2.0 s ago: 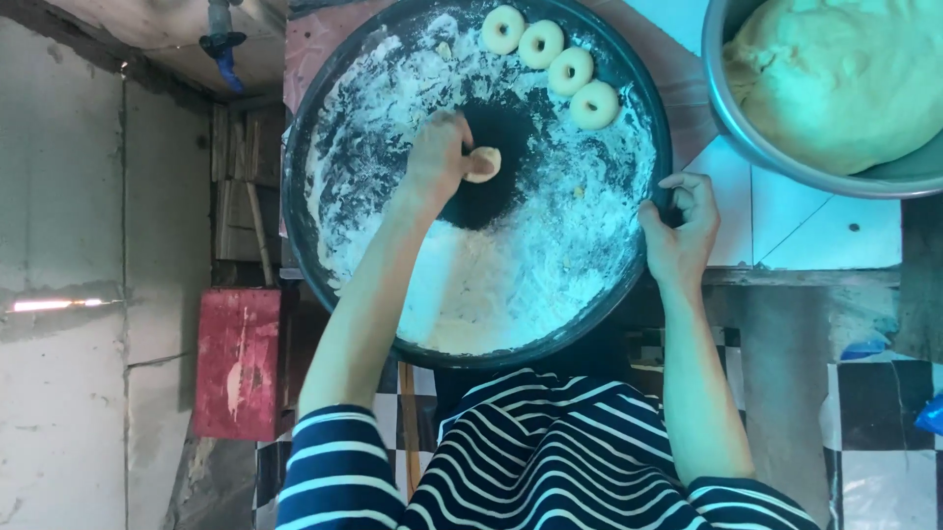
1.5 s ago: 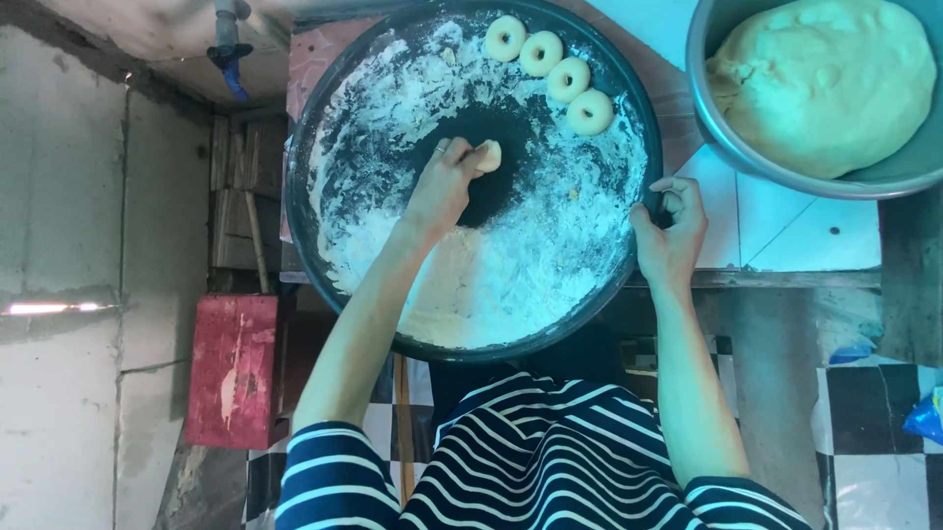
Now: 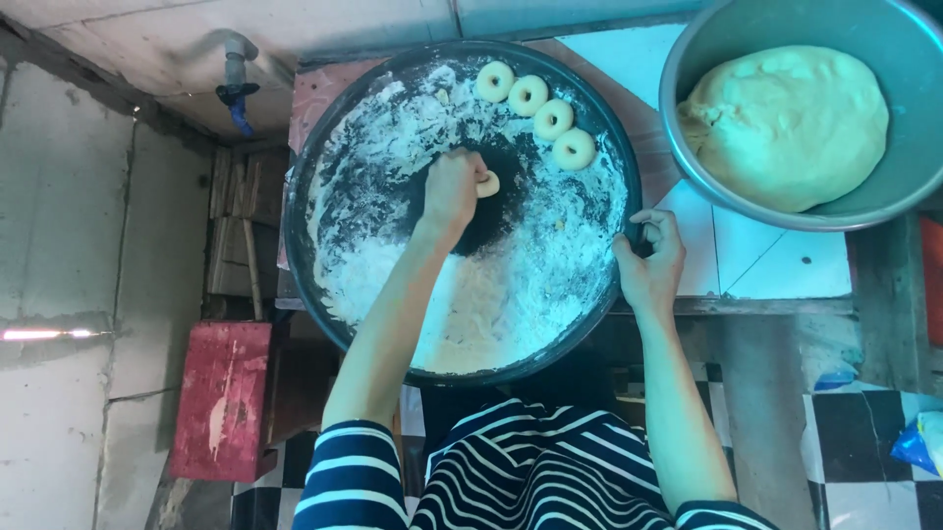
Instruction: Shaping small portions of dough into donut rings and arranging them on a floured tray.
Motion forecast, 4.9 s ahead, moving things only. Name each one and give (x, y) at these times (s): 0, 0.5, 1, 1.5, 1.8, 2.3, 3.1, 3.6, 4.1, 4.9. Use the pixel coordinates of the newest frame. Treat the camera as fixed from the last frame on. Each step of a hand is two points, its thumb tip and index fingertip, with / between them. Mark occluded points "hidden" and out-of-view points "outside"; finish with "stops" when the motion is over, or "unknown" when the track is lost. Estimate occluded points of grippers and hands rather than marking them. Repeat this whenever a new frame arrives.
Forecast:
small piece of dough: (486, 184) (481, 216) (486, 194) (481, 205) (491, 187) (475, 214) (480, 203) (488, 183) (479, 205) (482, 202)
left hand: (485, 179)/(479, 174) (476, 222)/(468, 221) (489, 190)/(477, 189) (484, 212)/(462, 163) (495, 180)/(486, 173) (473, 230)/(463, 216) (474, 219)/(474, 210) (493, 173)/(485, 177) (479, 205)/(468, 196) (488, 205)/(468, 195)

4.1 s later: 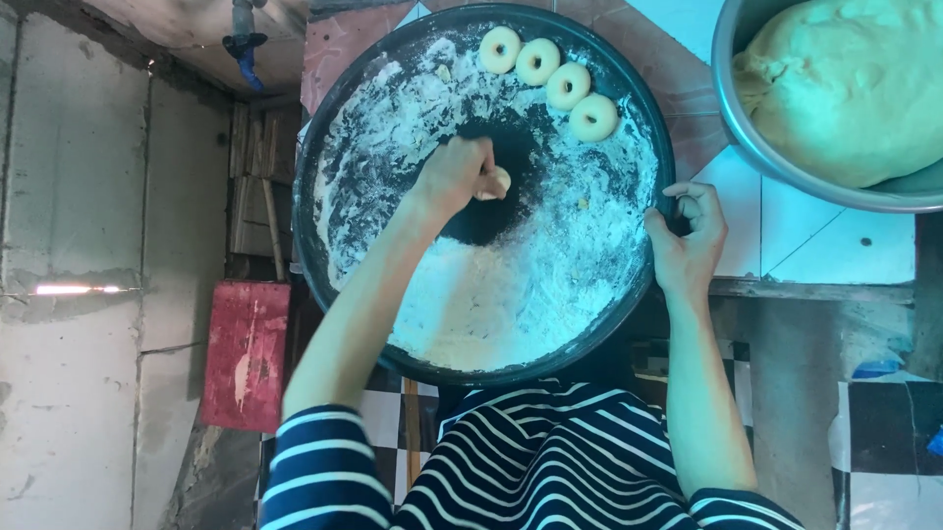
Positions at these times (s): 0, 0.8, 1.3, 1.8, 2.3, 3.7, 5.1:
small piece of dough: (497, 181) (500, 179) (500, 160) (500, 156) (505, 171) (507, 146) (448, 173)
left hand: (496, 182)/(484, 172) (506, 182)/(485, 172) (503, 177)/(498, 155) (497, 117)/(481, 116) (500, 176)/(494, 174) (512, 136)/(496, 146) (455, 167)/(460, 132)

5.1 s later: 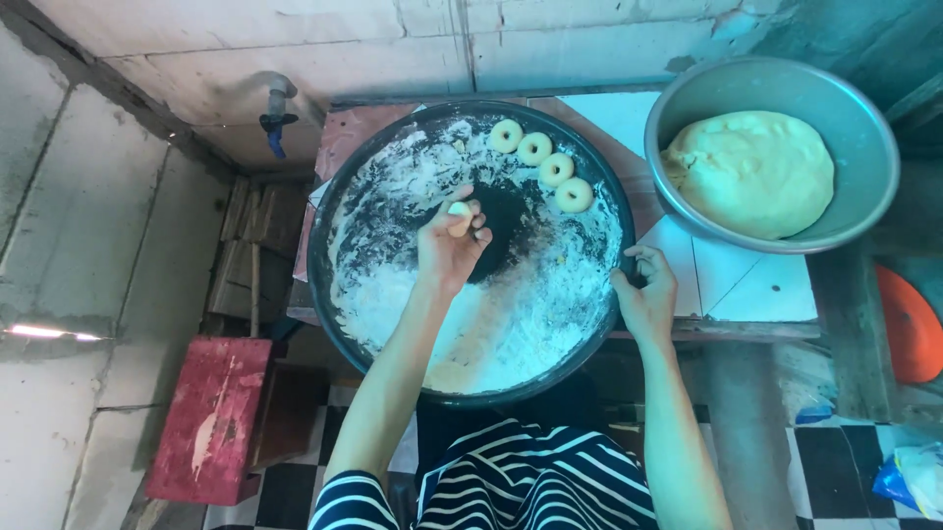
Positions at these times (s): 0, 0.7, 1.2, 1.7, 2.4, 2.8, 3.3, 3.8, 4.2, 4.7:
small piece of dough: (458, 218) hidden hidden (461, 264) hidden hidden hidden hidden hidden hidden
round black floured tray: (470, 253) (470, 253) (470, 253) (470, 253) (496, 263) (503, 274) (501, 269) (504, 272) stops
left hand: (465, 212)/(471, 188) (422, 219)/(480, 194) (413, 234)/(462, 180) (432, 211)/(440, 156) (314, 240)/(308, 232) (324, 238)/(317, 224) (326, 239)/(322, 233) (327, 240)/(328, 239) (329, 249)/(338, 258) (325, 246)/(336, 270)
right hand: (613, 271)/(623, 254) (467, 215)/(475, 168) (433, 307)/(435, 226) (474, 239)/(472, 229) (468, 246)/(442, 226) (455, 252)/(441, 223) (422, 261)/(423, 225) (434, 249)/(439, 212) (434, 197)/(445, 164) (406, 204)/(408, 170)

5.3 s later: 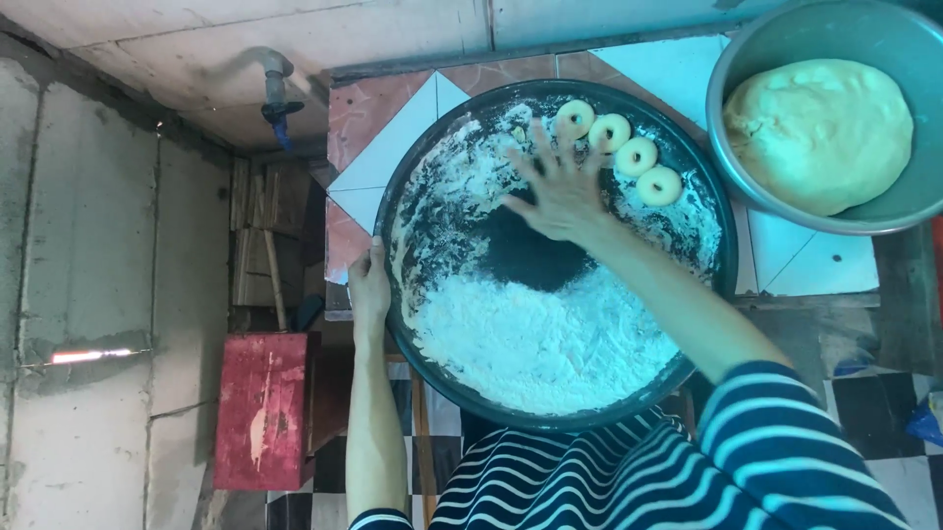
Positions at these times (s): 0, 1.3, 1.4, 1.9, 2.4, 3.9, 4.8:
right hand: (500, 195)/(503, 149) (482, 275)/(462, 225) (445, 263)/(430, 216) (455, 276)/(435, 229) (482, 274)/(471, 228) (478, 177)/(474, 141) (482, 252)/(476, 209)

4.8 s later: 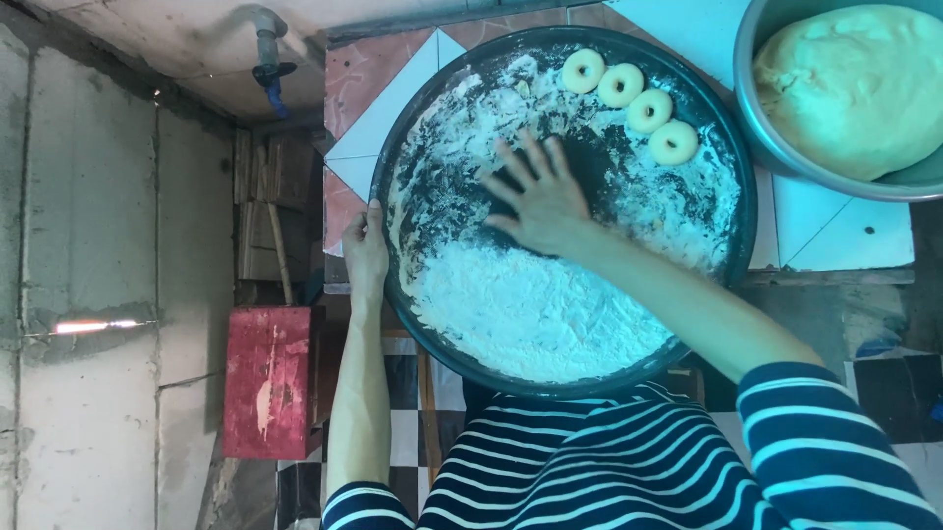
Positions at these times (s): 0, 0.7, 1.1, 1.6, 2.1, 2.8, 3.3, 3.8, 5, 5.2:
round black floured tray: (561, 212) (558, 215) (549, 231) (549, 225) stops
left hand: (369, 205)/(383, 231) (404, 196)/(359, 184) (620, 188)/(588, 124) (642, 204)/(607, 139) (651, 202)/(614, 142) (606, 170)/(565, 115) (620, 178)/(583, 118) (637, 170)/(590, 117) (601, 168)/(542, 114) (620, 239)/(567, 166)
right hand: (482, 218)/(477, 174) (754, 215)/(748, 207) (733, 228)/(761, 179) (736, 225)/(758, 170) (735, 223)/(758, 168) (734, 229)/(754, 171) (735, 229)/(753, 172) (737, 228)/(757, 171) (740, 224)/(759, 164) (739, 222)/(761, 161)

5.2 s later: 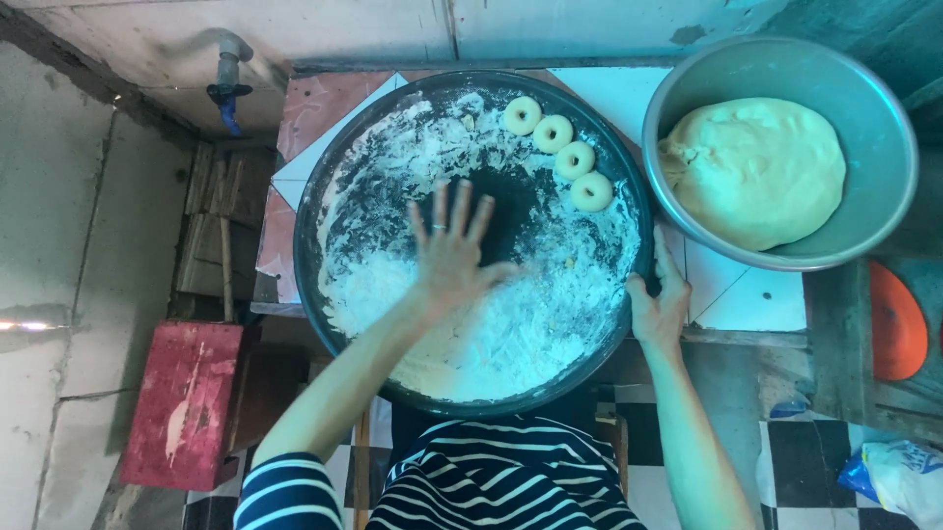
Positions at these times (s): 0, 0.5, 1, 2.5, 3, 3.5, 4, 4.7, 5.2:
left hand: (526, 271)/(492, 197) (508, 232)/(469, 172) (514, 215)/(471, 156) (580, 276)/(560, 202) (531, 289)/(503, 207) (504, 258)/(463, 185) (532, 204)/(490, 150) (513, 207)/(474, 155) (561, 252)/(533, 190)

